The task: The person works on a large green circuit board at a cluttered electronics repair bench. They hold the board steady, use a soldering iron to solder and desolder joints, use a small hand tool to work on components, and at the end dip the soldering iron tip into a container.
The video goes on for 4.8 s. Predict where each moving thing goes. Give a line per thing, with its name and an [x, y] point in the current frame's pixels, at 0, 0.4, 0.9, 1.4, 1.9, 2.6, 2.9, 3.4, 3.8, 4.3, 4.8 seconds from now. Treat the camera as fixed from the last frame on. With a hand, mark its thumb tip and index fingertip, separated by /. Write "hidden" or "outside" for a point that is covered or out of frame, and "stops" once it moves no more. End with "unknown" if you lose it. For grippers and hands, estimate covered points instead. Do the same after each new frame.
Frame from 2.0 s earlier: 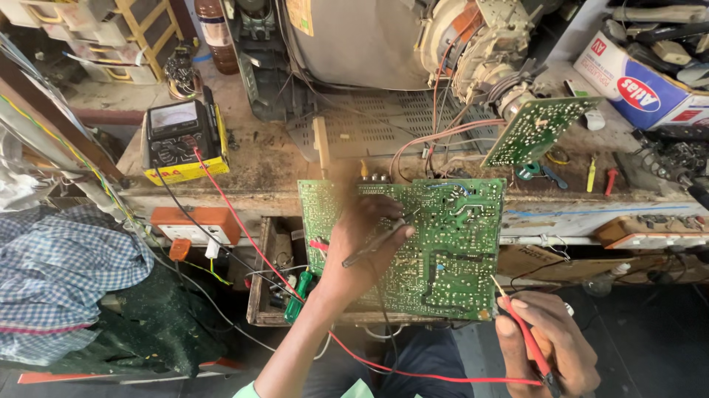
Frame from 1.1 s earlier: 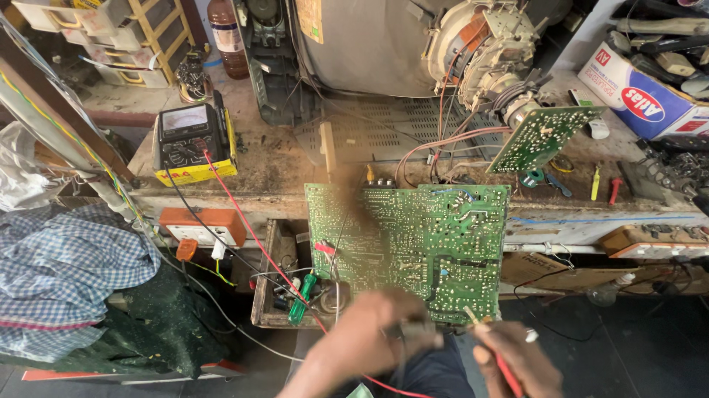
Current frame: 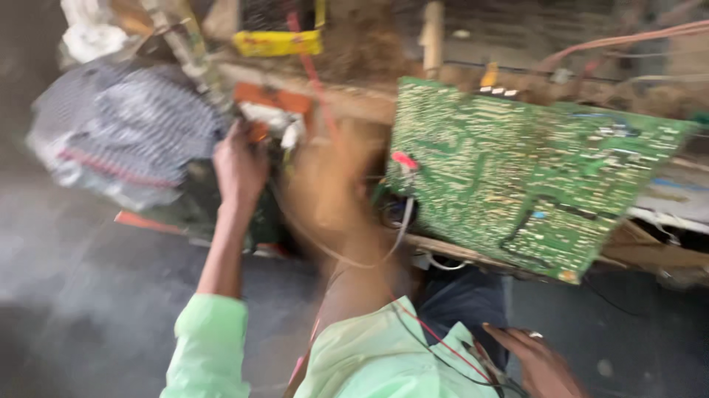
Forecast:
large green circuit board: [523, 179] [523, 179] [523, 179] [515, 191] [537, 193] [582, 235] [610, 290] [531, 230] [491, 223] [484, 206] [505, 199]
orange power plug: [257, 132] [364, 261] [329, 283] stops
left hand: [266, 141]/[253, 126] [354, 289]/[354, 253] [478, 103]/[476, 65] [485, 94]/[470, 99] [510, 97]/[503, 88] [519, 224]/[534, 187] [619, 291]/[618, 266] [519, 172]/[505, 168] [539, 156]/[549, 157] [510, 157]/[519, 150] [531, 139]/[546, 131]
right hand: [531, 363]/[487, 326] [539, 346]/[527, 316] [651, 237]/[667, 212] [633, 211]/[652, 185] [658, 219]/[681, 203] [694, 243]/outside outside [677, 233]/[700, 222] [637, 221]/[657, 210] [612, 203]/[623, 193] [611, 193]/[627, 182]

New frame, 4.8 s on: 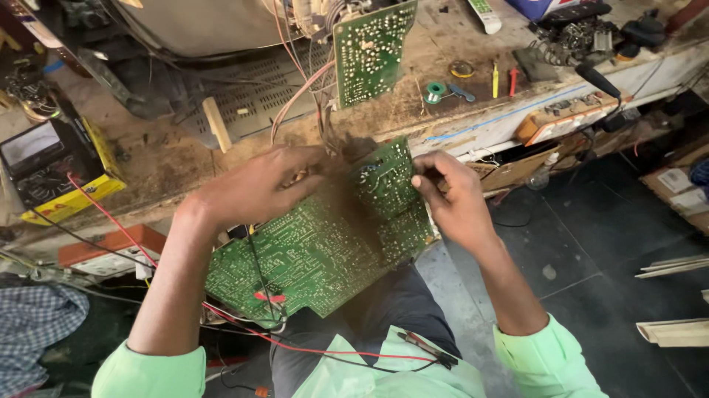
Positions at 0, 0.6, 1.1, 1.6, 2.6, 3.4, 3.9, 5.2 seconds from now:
large green circuit board: [327, 241] [324, 217] [320, 206] [318, 209] [324, 207] [334, 199] [339, 193] [344, 179]
black-handled soldering iron: [585, 70] [585, 70] [585, 70] [590, 71] [488, 72] [85, 240] [31, 241] [296, 140]
left hand: [321, 180]/[335, 164] [313, 154]/[325, 143] [313, 152]/[325, 138] [306, 156]/[321, 141] [323, 144]/[332, 136] [338, 130]/[344, 124] [344, 128]/[350, 120] [352, 116]/[355, 107]
right hand: [416, 179]/[420, 165] [416, 165]/[416, 155] [566, 94]/[572, 89] [648, 71]/[651, 72] [559, 59]/[566, 62] [477, 178]/[487, 157] [454, 130]/[466, 112] [505, 73]/[498, 71]

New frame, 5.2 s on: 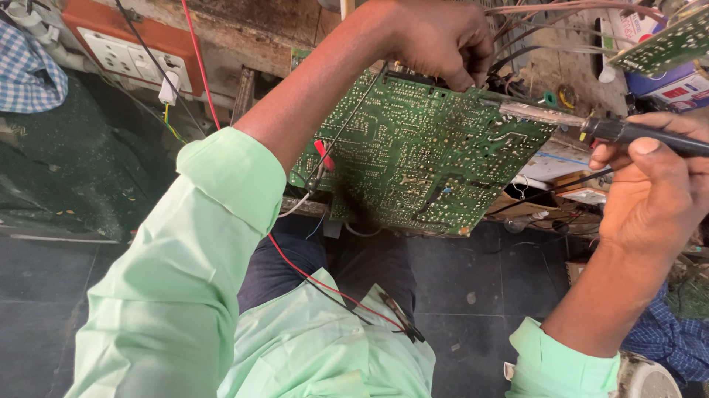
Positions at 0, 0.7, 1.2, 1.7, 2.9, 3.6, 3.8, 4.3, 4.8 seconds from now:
black-handled soldering iron: [596, 126] [596, 135] [596, 144] [598, 137] [598, 120] [590, 130] [586, 131] [563, 155] [526, 172]
right hand: [639, 151]/[631, 143] [634, 178]/[646, 158] [619, 175]/[637, 161] [632, 171]/[643, 148] [643, 150]/[634, 139] [633, 155]/[624, 147] [631, 156]/[620, 148] [600, 182]/[593, 163] [555, 207]/[548, 185]

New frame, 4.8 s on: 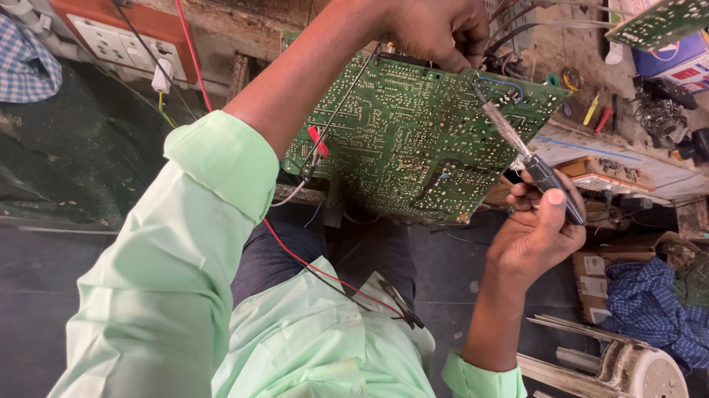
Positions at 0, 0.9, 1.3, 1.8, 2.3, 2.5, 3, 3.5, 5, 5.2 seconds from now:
large green circuit board: [412, 138] [397, 138] [396, 138] [396, 136] [393, 137] [395, 136] [397, 136] stops
black-handled soldering iron: [528, 158] [508, 162] [503, 169] [502, 162] [494, 172] [502, 172] [526, 154] [546, 143] [516, 160] [516, 159]
left hand: [463, 80]/[464, 71] [443, 74]/[451, 70] [442, 73]/[450, 67] [443, 72]/[452, 65] [440, 73]/[449, 67] [441, 73]/[449, 66] [445, 72]/[454, 65] [440, 69]/[443, 66] [442, 72]/[451, 68] [440, 73]/[449, 69]
right hand: [558, 194]/[551, 172] [529, 194]/[521, 172] [510, 200]/[511, 177] [519, 191]/[514, 169] [493, 205]/[514, 188] [501, 203]/[518, 187] [538, 186]/[547, 166] [561, 169]/[572, 145] [541, 188]/[524, 167] [540, 187]/[523, 166]

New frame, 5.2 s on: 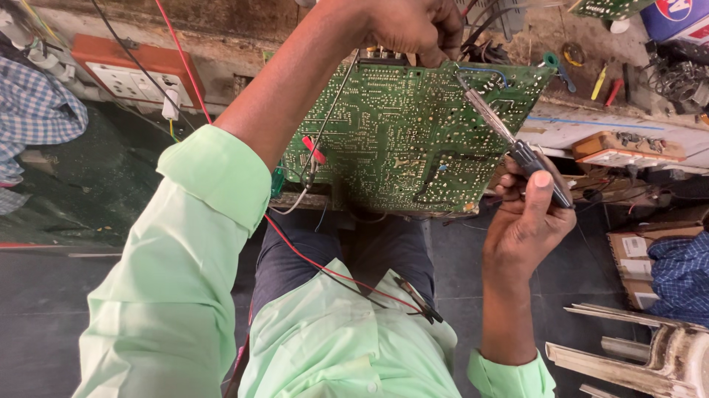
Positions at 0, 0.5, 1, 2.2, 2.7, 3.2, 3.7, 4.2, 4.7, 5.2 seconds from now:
black-handled soldering iron: [517, 148] [517, 146] [514, 149] [509, 160] [509, 156] [510, 151] [507, 161] [503, 163] [510, 160] [512, 149]
left hand: [432, 71]/[441, 65] [430, 71]/[443, 63] [427, 68]/[438, 61] [424, 68]/[435, 59] [419, 65]/[424, 60] [435, 70]/[442, 63] [443, 70]/[443, 61] [442, 68]/[441, 59] [439, 70]/[445, 62] [445, 60]/[439, 49]
right hand: [546, 175]/[527, 154] [545, 172]/[530, 151] [539, 179]/[530, 156] [520, 194]/[530, 170] [523, 186]/[531, 162] [536, 172]/[522, 153] [518, 193]/[524, 167] [506, 197]/[528, 171] [523, 197]/[531, 167] [539, 171]/[523, 158]

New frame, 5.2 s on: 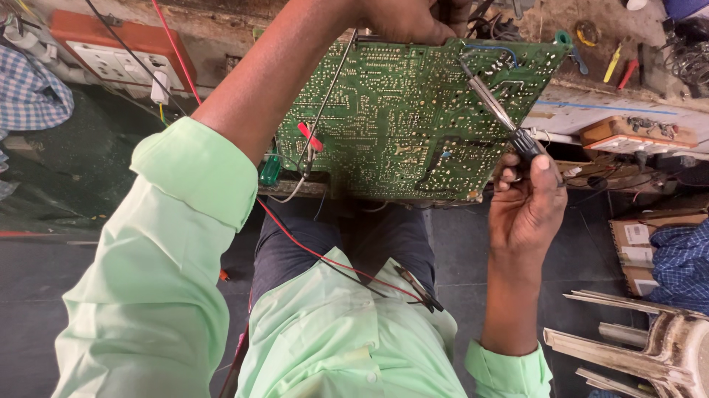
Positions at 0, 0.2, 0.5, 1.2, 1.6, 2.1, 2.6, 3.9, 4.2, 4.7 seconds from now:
black-handled soldering iron: [517, 135] [516, 134] [502, 152] [505, 149] [502, 150] [503, 149] [518, 141] stops
left hand: [448, 40]/[442, 28] [450, 36]/[454, 29] [456, 36]/[453, 28] [453, 38]/[436, 25] [452, 38]/[440, 30] [447, 44]/[445, 35] [443, 43]/[441, 35] [427, 43]/[430, 36] [428, 42]/[430, 34] [426, 41]/[427, 32]
right hand: [546, 158]/[529, 144] [546, 158]/[527, 145] [505, 185]/[529, 158] [504, 184]/[529, 159] [501, 183]/[525, 161] [506, 180]/[529, 157] [522, 176]/[540, 151] [526, 169]/[540, 147] stops

